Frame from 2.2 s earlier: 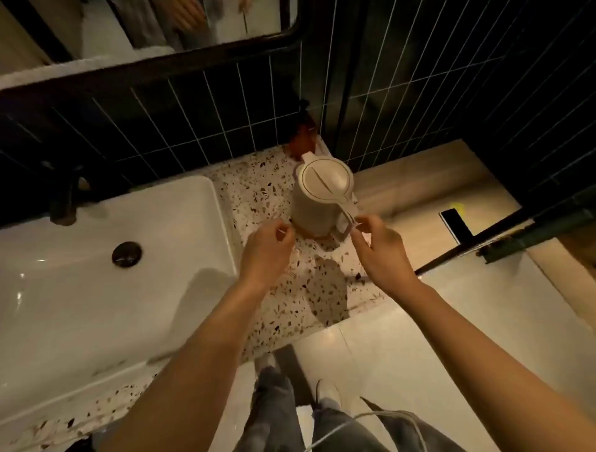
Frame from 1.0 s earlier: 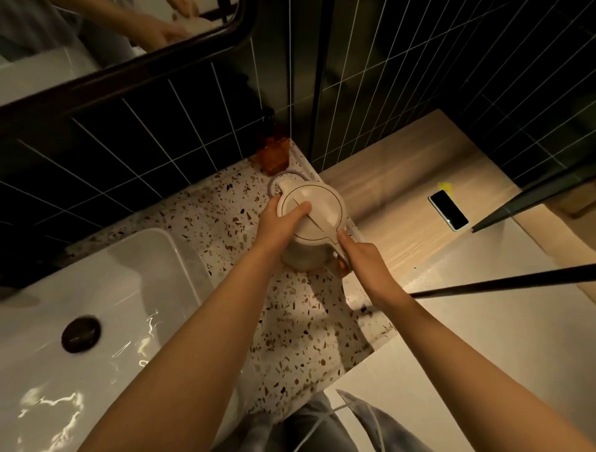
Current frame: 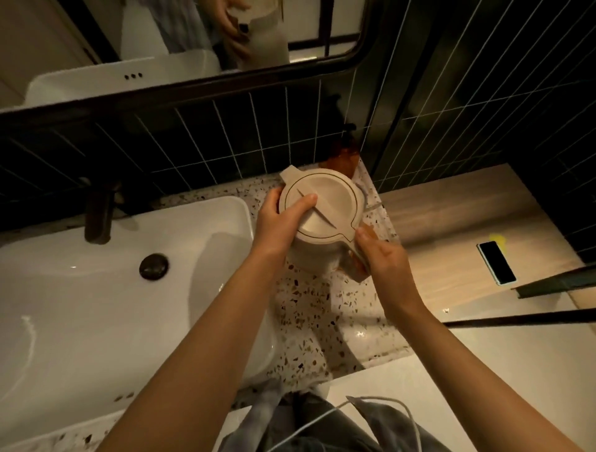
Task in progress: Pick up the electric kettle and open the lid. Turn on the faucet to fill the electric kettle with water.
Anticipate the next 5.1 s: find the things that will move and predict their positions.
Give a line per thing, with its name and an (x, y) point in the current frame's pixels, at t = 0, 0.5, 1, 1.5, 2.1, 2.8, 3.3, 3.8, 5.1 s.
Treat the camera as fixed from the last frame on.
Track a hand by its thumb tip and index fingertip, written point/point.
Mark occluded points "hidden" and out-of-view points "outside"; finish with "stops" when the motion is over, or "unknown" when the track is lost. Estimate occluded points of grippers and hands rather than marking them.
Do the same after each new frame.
cream electric kettle with hinged lid: (320, 222) (194, 253) (86, 295) (46, 312) (48, 317) (36, 315) (41, 310) (66, 308) (53, 298)
left hand: (318, 193)/(300, 182) (181, 228)/(169, 216) (87, 266)/(90, 253) (55, 280)/(71, 268) (43, 281)/(43, 267) (32, 280)/(17, 253) (48, 319)/(48, 325) (64, 312)/(85, 317) (6, 277)/(38, 314)
right hand: (359, 228)/(357, 267) (238, 252)/(260, 288) (127, 304)/(139, 330) (77, 322)/(87, 351) (92, 323)/(102, 349) (101, 310)/(93, 341) (81, 349)/(64, 345) (81, 363)/(79, 324) (111, 181)/(115, 192)

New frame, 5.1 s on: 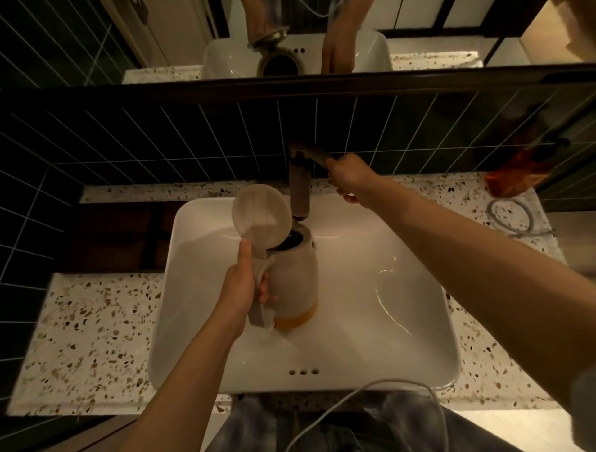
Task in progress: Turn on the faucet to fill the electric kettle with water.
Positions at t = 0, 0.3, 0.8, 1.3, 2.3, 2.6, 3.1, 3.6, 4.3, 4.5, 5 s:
cream electric kettle with hinged lid: (291, 270) (304, 262) (306, 250) (305, 250) (304, 247) stops
left hand: (244, 238)/(266, 281) (255, 231)/(276, 273) (247, 225)/(281, 263) (245, 230)/(278, 262) (280, 252)/(270, 268) (281, 262)/(281, 257) (276, 257)/(274, 250) (272, 260)/(271, 248) stops
right hand: (330, 162)/(328, 173) (330, 161)/(328, 172) (325, 148)/(325, 160) (326, 151)/(327, 164) (321, 205)/(315, 202) (326, 207)/(317, 197) (333, 208)/(321, 200) (331, 219)/(330, 205) (336, 220)/(331, 225) stops

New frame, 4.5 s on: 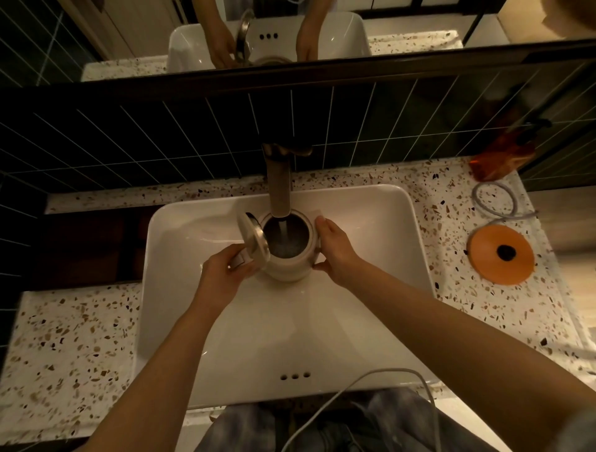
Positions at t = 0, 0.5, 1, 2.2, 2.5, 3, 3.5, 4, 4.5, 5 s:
left hand: (256, 264)/(254, 248) (254, 263)/(253, 247) (256, 264)/(255, 248) (254, 263)/(241, 224) (255, 264)/(248, 235) (259, 268)/(256, 263) (258, 264)/(252, 265) stops
right hand: (319, 218)/(313, 221) (319, 218)/(315, 220) (319, 219)/(315, 222) (318, 218)/(313, 221) (318, 217)/(313, 220) (318, 215)/(314, 219) (323, 177)/(318, 185) (307, 148)/(300, 152) (312, 158)/(308, 165) (321, 211)/(310, 224)

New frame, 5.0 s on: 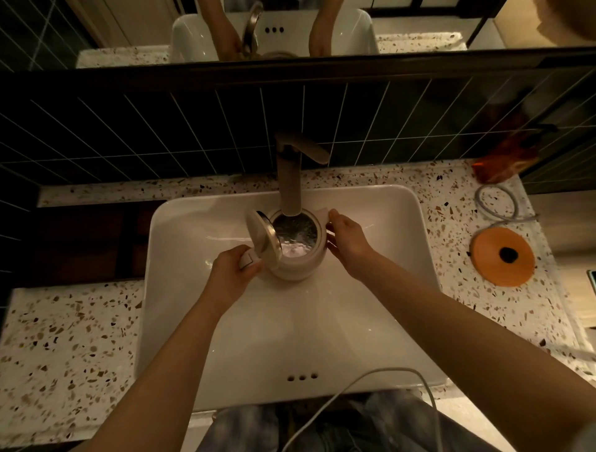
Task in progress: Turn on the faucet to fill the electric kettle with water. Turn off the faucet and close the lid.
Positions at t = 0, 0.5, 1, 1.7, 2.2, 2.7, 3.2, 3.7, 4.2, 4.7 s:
cream electric kettle with hinged lid: (295, 242) (294, 248) (300, 276) (324, 299) (340, 307) (343, 310) (361, 300) (474, 275) outside outside
left hand: (263, 264)/(255, 263) (265, 264)/(256, 268) (272, 295)/(268, 299) (294, 317)/(290, 322) (312, 319)/(296, 326) (312, 320)/(303, 333) (330, 305)/(318, 317) (458, 280)/(418, 294) (586, 277)/(547, 306) outside/(584, 312)
right hand: (331, 210)/(318, 223) (326, 214)/(317, 221) (333, 242)/(322, 249) (362, 257)/(357, 236) (368, 265)/(364, 235) (376, 281)/(369, 281) (396, 274)/(383, 265) (516, 240)/(489, 236) outside outside

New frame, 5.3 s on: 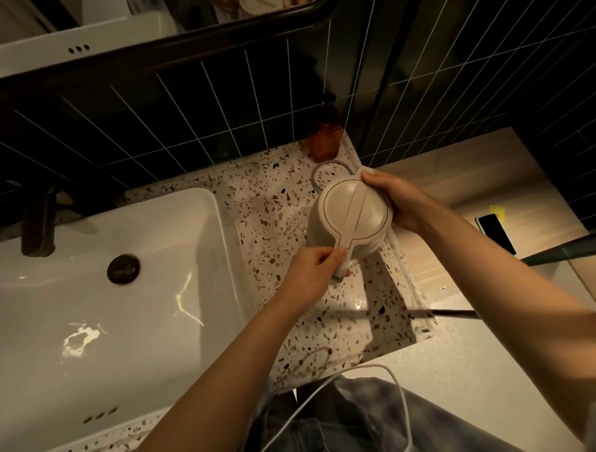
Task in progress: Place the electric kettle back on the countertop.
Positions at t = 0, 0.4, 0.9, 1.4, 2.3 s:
left hand: (343, 245)/(350, 256) (344, 242)/(352, 259) (351, 243)/(352, 267) (343, 187)/(333, 173) (342, 214)/(320, 198)
right hand: (360, 175)/(349, 180) (357, 173)/(348, 177) (345, 173)/(341, 179) (343, 230)/(372, 202) (386, 237)/(370, 181)

